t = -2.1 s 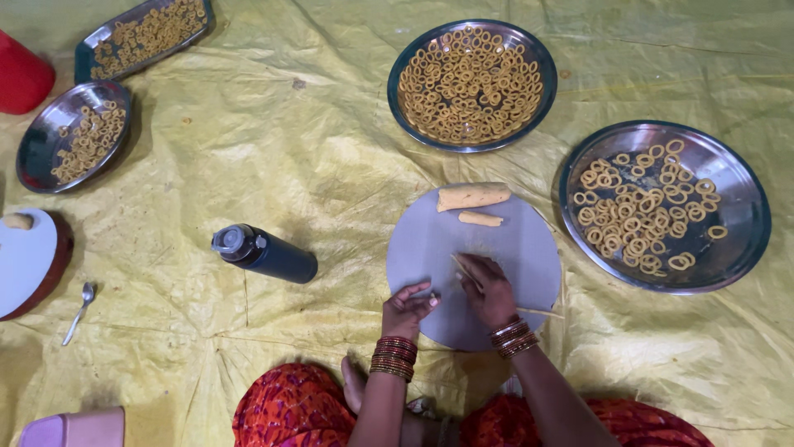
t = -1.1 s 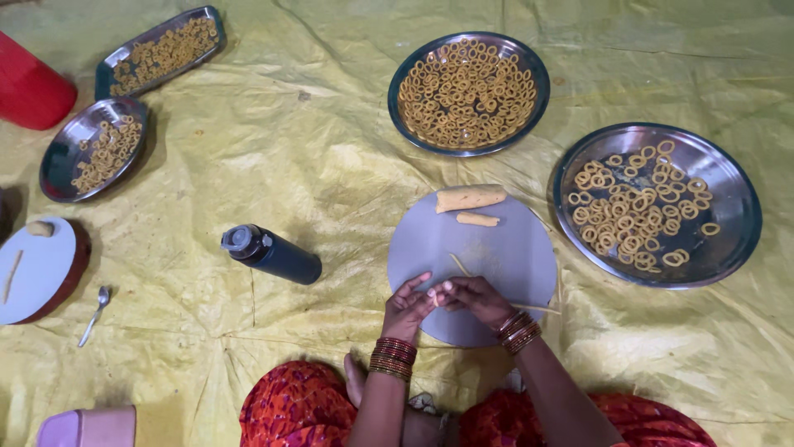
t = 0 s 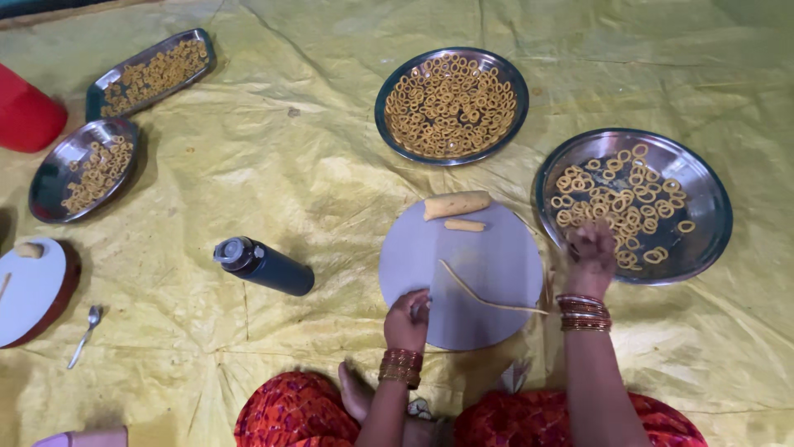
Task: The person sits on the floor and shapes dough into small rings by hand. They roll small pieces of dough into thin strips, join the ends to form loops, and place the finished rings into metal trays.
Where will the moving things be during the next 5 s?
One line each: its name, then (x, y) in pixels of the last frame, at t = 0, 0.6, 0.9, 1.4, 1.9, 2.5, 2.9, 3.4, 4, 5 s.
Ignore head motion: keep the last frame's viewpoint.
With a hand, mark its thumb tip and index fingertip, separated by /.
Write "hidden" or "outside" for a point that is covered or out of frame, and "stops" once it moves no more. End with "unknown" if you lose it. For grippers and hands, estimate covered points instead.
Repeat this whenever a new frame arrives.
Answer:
thin dough strip: (481, 300) (474, 303) (438, 281) (437, 281) (436, 277) (435, 273) (444, 273) (455, 279) (455, 279) (441, 271)
small dough ring: hidden hidden hidden hidden hidden hidden (424, 281) (437, 285) (520, 228) hidden
left hand: (426, 304)/(426, 291) (437, 272)/(441, 270) (427, 276)/(425, 272) (432, 286)/(428, 272) (434, 284)/(432, 265) (426, 284)/(439, 268) (424, 284)/(407, 259) (432, 286)/(425, 267) (437, 287)/(434, 272) (433, 281)/(434, 273)
right hand: (588, 239)/(593, 223) (493, 268)/(490, 249) (452, 288)/(448, 280) (447, 290)/(444, 281) (446, 291)/(444, 283) (449, 287)/(445, 280) (455, 278)/(449, 270) (453, 274)/(444, 266) (540, 234)/(531, 228) (456, 285)/(454, 272)

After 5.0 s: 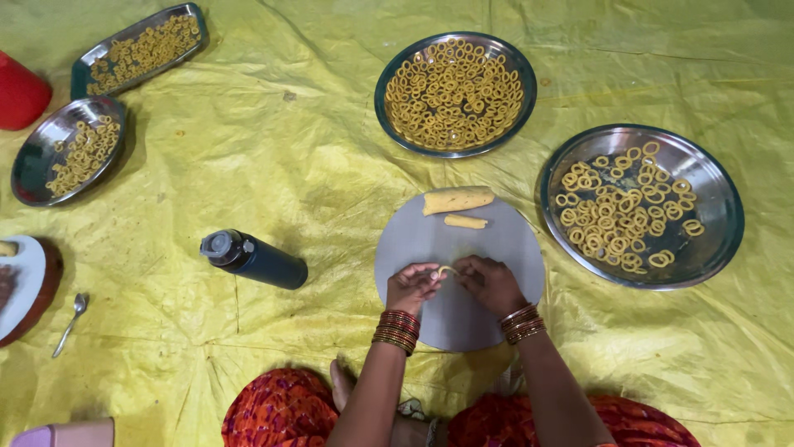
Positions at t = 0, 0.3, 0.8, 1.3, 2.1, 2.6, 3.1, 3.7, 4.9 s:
thin dough strip: (449, 269) (448, 269) (455, 268) (464, 262) (467, 271) stops
small dough ring: hidden hidden hidden (433, 267) (452, 276) (537, 217) hidden hidden hidden
left hand: (436, 275)/(437, 267) (444, 272)/(440, 259) (442, 277)/(455, 260) (433, 277)/(422, 250) (443, 280)/(441, 258) (443, 279)/(441, 263) (382, 399)/(355, 375) outside (346, 388)/(267, 375)
right hand: (460, 280)/(459, 267) (458, 282)/(454, 272) (461, 275)/(454, 274) (472, 263)/(462, 259) (465, 270)/(451, 268) (558, 235)/(548, 211) (538, 245)/(517, 237) (504, 262)/(494, 254) (492, 319)/(497, 293)

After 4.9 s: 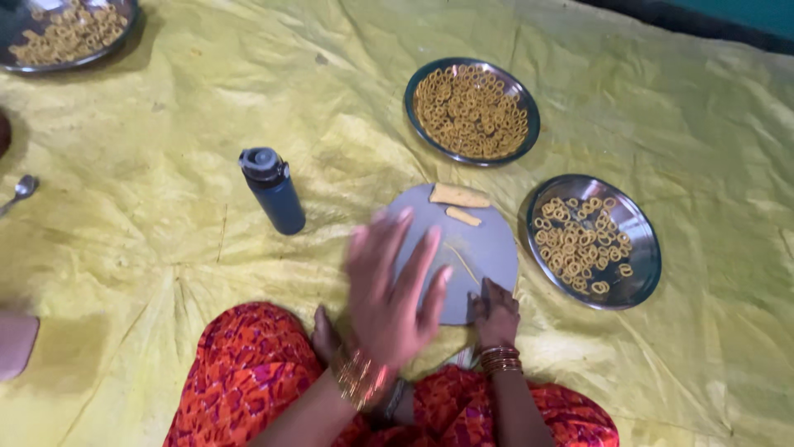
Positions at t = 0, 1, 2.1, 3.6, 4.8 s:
thin dough strip: (463, 262) (447, 266) (456, 271) (458, 277) (459, 287)
left hand: (444, 289)/(427, 248) (408, 310)/(409, 292) (449, 313)/(421, 261) (446, 322)/(432, 249) (448, 325)/(433, 247)
right hand: (477, 298)/(486, 277) (471, 263)/(469, 257) (448, 294)/(473, 264) (454, 297)/(481, 263) (453, 324)/(482, 289)

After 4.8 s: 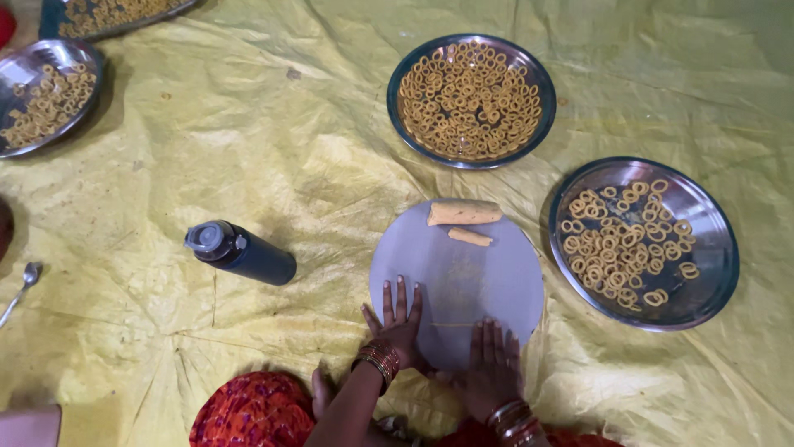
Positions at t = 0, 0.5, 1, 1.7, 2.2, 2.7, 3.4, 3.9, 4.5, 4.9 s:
thin dough strip: (454, 325) (456, 326) (476, 310) (449, 299) (446, 294) (449, 297) (453, 293) (453, 294) (442, 308) (448, 295)
left hand: (436, 380)/(417, 284) (434, 374)/(417, 282) (433, 377)/(417, 283) (434, 376)/(417, 284) (432, 373)/(417, 283) (433, 365)/(415, 280) stops
right hand: (448, 372)/(483, 325) (442, 377)/(479, 327) (436, 349)/(467, 302) (432, 330)/(463, 291) (431, 322)/(460, 285) (428, 332)/(460, 291) (434, 321)/(466, 281) (435, 325)/(470, 285) (417, 360)/(447, 314) (431, 334)/(462, 293)

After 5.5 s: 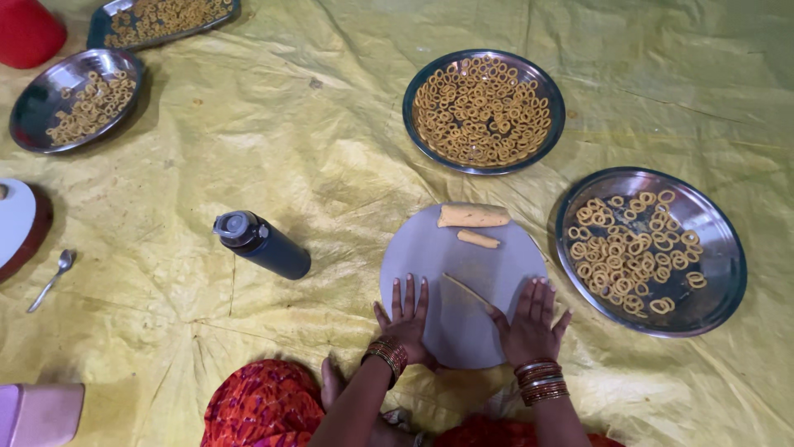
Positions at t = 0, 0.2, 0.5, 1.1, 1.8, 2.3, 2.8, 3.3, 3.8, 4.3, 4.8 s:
thin dough strip: (469, 291) (469, 291) (454, 286) (452, 285) (465, 277) (454, 282) (450, 295) (447, 286) (466, 293) stops
left hand: (441, 375)/(425, 280) (442, 374)/(424, 279) (443, 372)/(425, 280) (442, 369)/(426, 279) (446, 371)/(426, 279) (446, 371)/(425, 280) (443, 374)/(424, 279) (444, 373)/(424, 279) (442, 374)/(424, 279) (442, 295)/(434, 266) (444, 275)/(449, 273)
right hand: (490, 308)/(534, 278) (476, 306)/(514, 271) (437, 321)/(464, 281) (435, 322)/(464, 284) (439, 317)/(470, 281) (431, 317)/(459, 278) (441, 317)/(471, 278) (431, 320)/(454, 280) (466, 303)/(492, 272) (498, 289)/(506, 271) (477, 297)/(480, 278)

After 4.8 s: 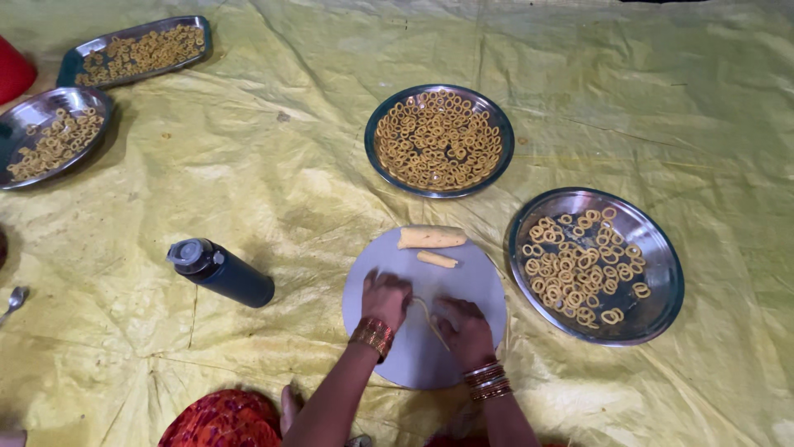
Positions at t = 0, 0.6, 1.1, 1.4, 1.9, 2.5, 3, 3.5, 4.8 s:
thin dough strip: (431, 320) (411, 337) (406, 332) (401, 335) (406, 341) (404, 345) (428, 324) (423, 320) (417, 327)
left hand: (405, 299)/(410, 297) (400, 338)/(401, 326) (397, 335)/(392, 321) (395, 335)/(395, 324) (404, 345)/(407, 333) (406, 350)/(405, 329) (399, 343)/(392, 316) (404, 341)/(393, 310) (414, 333)/(410, 323)
right hand: (437, 319)/(439, 300) (415, 350)/(410, 331) (411, 338)/(413, 330) (407, 339)/(408, 335) (413, 343)/(414, 338) (413, 350)/(409, 344) (436, 325)/(425, 311) (418, 339)/(409, 340) (436, 337)/(437, 332)

